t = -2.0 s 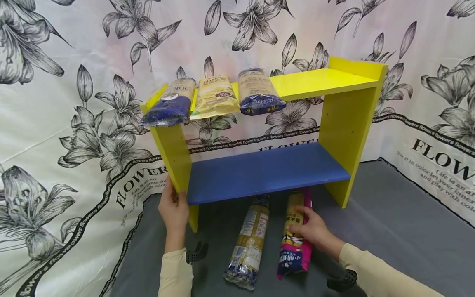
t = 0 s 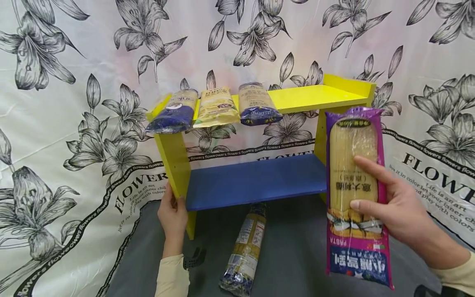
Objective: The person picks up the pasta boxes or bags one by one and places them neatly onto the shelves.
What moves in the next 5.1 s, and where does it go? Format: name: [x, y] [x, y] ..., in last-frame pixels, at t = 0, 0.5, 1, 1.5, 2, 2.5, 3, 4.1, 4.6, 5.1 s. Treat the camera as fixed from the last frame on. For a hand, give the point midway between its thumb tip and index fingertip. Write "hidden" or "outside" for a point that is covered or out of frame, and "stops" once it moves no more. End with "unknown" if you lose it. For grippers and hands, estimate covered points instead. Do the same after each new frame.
pink and blue pasta bag: [357, 196] [340, 104] [307, 96] [302, 94] [298, 93] [296, 94] stops
right hand: [357, 177] [337, 87] [309, 74] [310, 69] [302, 72] [299, 72] [300, 90] [293, 108] [331, 118] [337, 161]

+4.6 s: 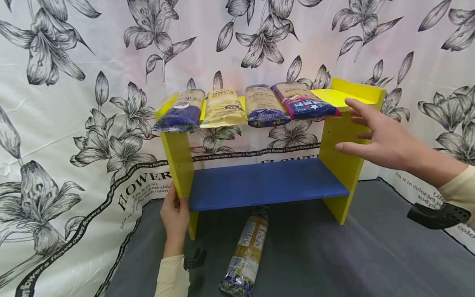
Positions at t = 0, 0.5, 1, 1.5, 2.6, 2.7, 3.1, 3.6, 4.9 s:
clear spaghetti bag with dark blue ends: [247, 252] [247, 252] [247, 252] [247, 252] [247, 251] [247, 251] [247, 252] hidden [297, 269]
right hand: [340, 123] [345, 166] [314, 210] [260, 230] [240, 245] [240, 245] [244, 240] unknown

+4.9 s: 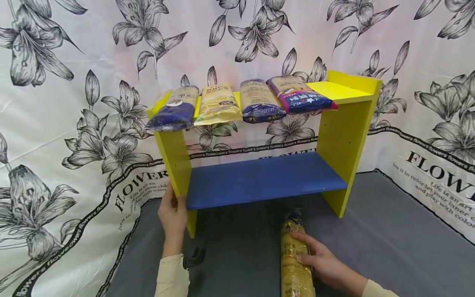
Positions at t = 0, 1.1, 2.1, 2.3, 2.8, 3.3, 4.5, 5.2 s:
clear spaghetti bag with dark blue ends: [296, 264] [369, 211] [375, 82] [363, 73] [345, 86] [343, 88] [339, 89] [332, 87]
right hand: [295, 241] [373, 193] [378, 67] [363, 58] [347, 65] [350, 63] [350, 98] [344, 94]

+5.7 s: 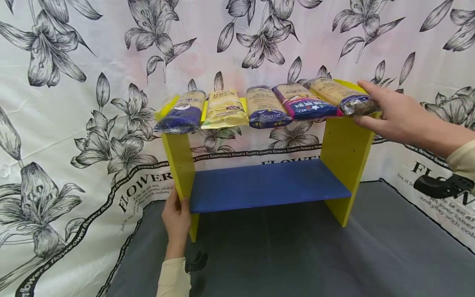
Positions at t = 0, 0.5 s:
right hand: [360, 101] [401, 143]

